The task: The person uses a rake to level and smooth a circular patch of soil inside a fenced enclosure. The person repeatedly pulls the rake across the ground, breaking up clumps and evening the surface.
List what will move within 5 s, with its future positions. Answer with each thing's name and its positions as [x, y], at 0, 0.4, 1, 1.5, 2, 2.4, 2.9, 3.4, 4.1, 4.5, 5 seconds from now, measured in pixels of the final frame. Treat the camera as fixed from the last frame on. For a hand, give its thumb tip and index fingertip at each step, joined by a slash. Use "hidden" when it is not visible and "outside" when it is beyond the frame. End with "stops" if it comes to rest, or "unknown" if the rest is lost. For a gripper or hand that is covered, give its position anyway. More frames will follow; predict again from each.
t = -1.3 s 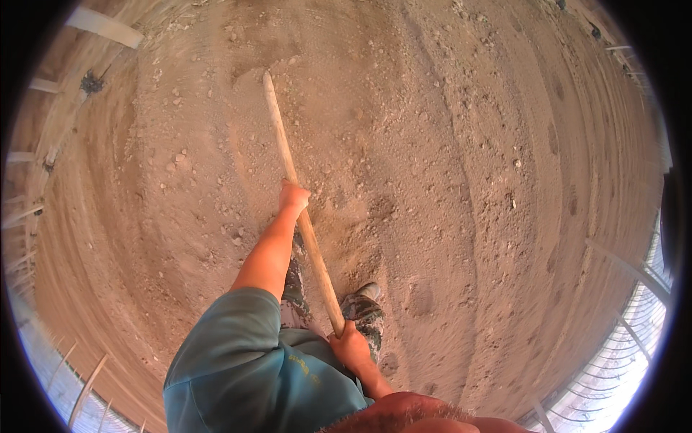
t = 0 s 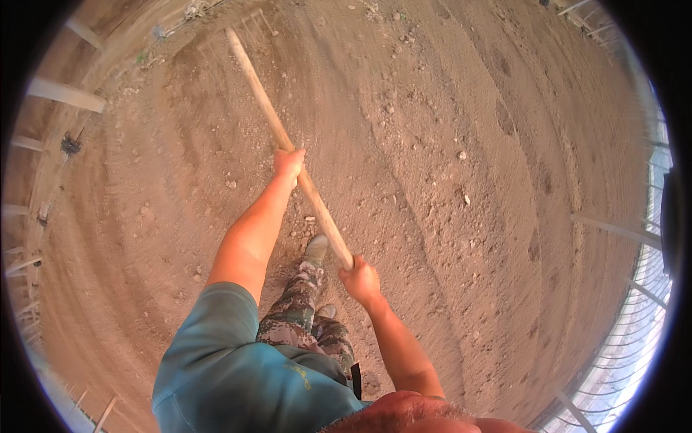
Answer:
wooden-handled rake: [288, 146] [293, 60] [324, 200] [359, 320] [335, 331] [281, 211] [282, 157] [330, 283] [349, 190] [369, 252] [386, 347]
left hand: [299, 152]/[294, 155] [297, 165]/[292, 162] [343, 208]/[328, 203] [366, 309]/[355, 308] [346, 328]/[342, 330] [294, 206]/[289, 209] [304, 187]/[288, 178] [344, 283]/[337, 284] [363, 204]/[359, 210] [373, 257]/[369, 260] [397, 359]/[385, 357]
right hand: [338, 268]/[347, 263] [313, 107]/[322, 123] [355, 319]/[364, 323] [394, 413]/[397, 407] [400, 412]/[403, 407] [350, 324]/[355, 313] [305, 241]/[317, 238] [386, 403]/[392, 397] [374, 297]/[383, 293] [383, 343]/[389, 337] [400, 424]/[404, 420]

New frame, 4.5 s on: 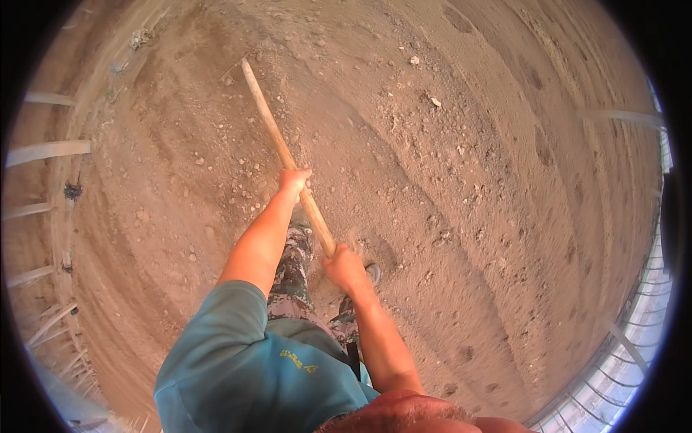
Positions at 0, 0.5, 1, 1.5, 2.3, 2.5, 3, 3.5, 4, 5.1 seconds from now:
wooden-handled rake: [287, 158] [355, 277] [350, 287] [360, 316] [355, 329] [306, 288] [273, 236] [341, 318] [386, 362] [210, 285]
left hand: [309, 169]/[305, 175] [380, 294]/[364, 293] [370, 292]/[356, 291] [370, 301]/[364, 305] [377, 340]/[373, 343] [321, 279]/[318, 283] [292, 251]/[278, 244] [352, 307]/[337, 302] [411, 376]/[401, 373] [231, 291]/[218, 283]
right hand: [323, 260]/[336, 254] [399, 382]/[405, 376] [387, 388]/[394, 383] [389, 401]/[395, 396] [410, 412]/[414, 407] [370, 374]/[375, 362] [307, 319]/[318, 311] [391, 403]/[398, 394] [436, 432]/[442, 428] [253, 348]/[260, 342]

